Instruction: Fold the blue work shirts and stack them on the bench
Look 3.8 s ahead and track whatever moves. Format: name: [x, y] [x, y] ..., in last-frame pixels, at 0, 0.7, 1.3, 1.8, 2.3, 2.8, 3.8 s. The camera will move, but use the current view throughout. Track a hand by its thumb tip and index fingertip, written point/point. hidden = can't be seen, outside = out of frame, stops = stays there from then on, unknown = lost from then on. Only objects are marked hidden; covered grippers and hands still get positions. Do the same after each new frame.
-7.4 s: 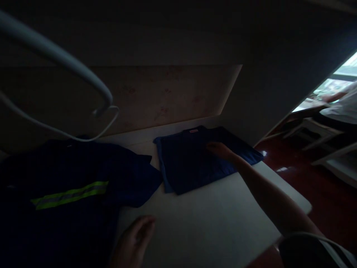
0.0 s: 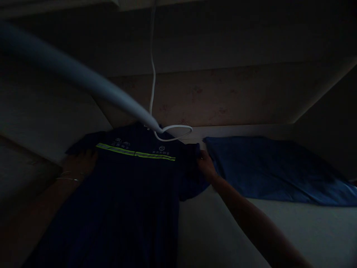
navy work shirt with reflective stripe: [126, 201] [139, 176] stops
lighter blue work shirt with thin stripe: [271, 168] [271, 168] [271, 168] [260, 169] [262, 169] [306, 221] [285, 238]
left hand: [94, 159]/[100, 156] [197, 173]/[197, 165] [204, 170]/[204, 165] [218, 156]/[216, 158] [218, 153]/[218, 153] outside [194, 176]/[191, 165]
right hand: [196, 161]/[192, 152] [219, 208]/[210, 200] [274, 155]/[271, 151] [294, 156]/[294, 157] [302, 151]/[300, 151] outside outside

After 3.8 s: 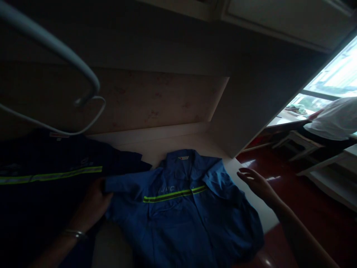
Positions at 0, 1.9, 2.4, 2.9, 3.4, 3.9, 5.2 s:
lighter blue work shirt with thin stripe: [187, 220] hidden [2, 215] outside outside outside outside
right hand: [238, 174]/[238, 172] [83, 177]/[53, 157] unknown

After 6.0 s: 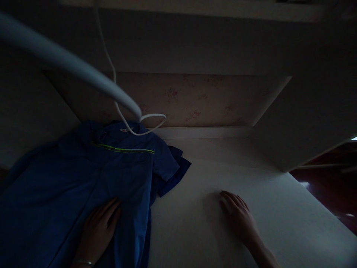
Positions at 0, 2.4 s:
lighter blue work shirt with thin stripe: [86, 197] [200, 190]
left hand: [120, 212]/[121, 202] [128, 130]/[122, 131]
right hand: [223, 203]/[220, 196] [270, 127]/[266, 127]

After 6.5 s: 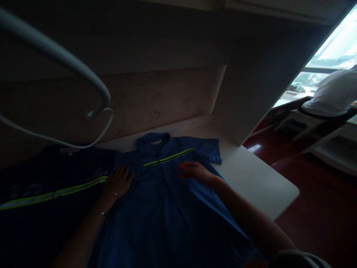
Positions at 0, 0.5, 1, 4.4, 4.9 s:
lighter blue work shirt with thin stripe: [170, 208] [171, 202] [170, 199] hidden [162, 174]
left hand: [132, 175]/[129, 168] [201, 162]/[197, 154] [202, 166]/[199, 158] unknown

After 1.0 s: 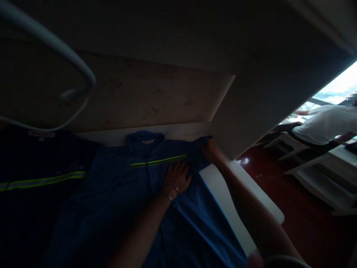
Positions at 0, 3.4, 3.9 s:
lighter blue work shirt with thin stripe: [151, 208] hidden [148, 178]

